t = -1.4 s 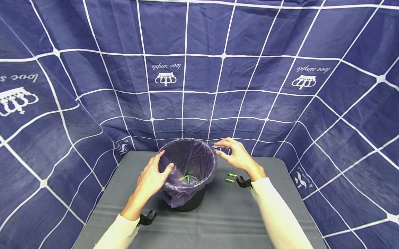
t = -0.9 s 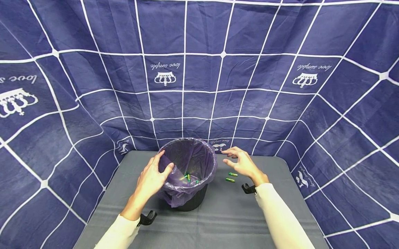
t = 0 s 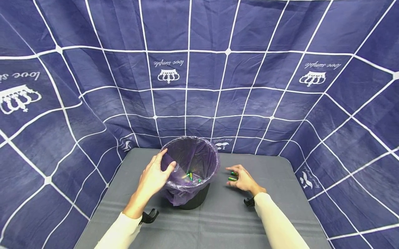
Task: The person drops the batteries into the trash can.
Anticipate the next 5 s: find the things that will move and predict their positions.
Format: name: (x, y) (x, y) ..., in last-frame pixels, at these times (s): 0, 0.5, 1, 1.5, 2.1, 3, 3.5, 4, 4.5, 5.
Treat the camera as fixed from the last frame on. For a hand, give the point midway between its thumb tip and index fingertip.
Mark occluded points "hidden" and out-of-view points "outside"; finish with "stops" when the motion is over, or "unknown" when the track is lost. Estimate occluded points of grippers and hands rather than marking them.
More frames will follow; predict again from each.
green and yellow battery: (233, 179) (231, 181) (230, 182) (230, 181) (233, 171) (226, 150) (212, 142) (200, 141) (199, 149) hidden
right hand: (225, 178) (227, 183) (229, 185) (229, 183) (230, 173) (224, 151) (210, 143) (197, 140) (194, 140) (200, 141)

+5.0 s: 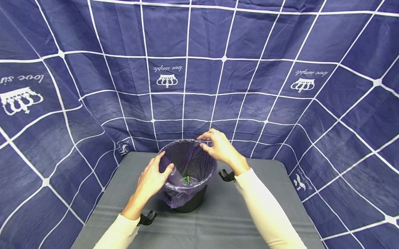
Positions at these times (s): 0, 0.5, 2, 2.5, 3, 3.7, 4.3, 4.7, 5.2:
green and yellow battery: (230, 176) (230, 176) (230, 176) (230, 176) (230, 179) (230, 180) (232, 174) (231, 168) (230, 157)
right hand: (197, 143) (207, 144) (226, 172) (223, 182) (224, 181) (227, 182) (230, 176) (229, 170) (227, 160)

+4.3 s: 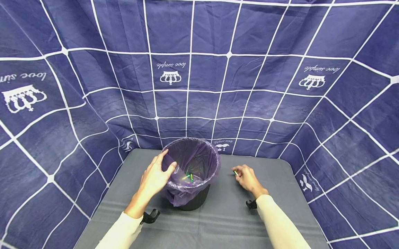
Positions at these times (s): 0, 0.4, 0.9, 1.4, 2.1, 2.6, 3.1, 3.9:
green and yellow battery: (236, 173) (235, 167) (234, 157) (228, 148) (206, 140) (200, 140) hidden hidden
right hand: (234, 175) (233, 170) (231, 159) (226, 151) (203, 142) (196, 141) (195, 143) (206, 146)

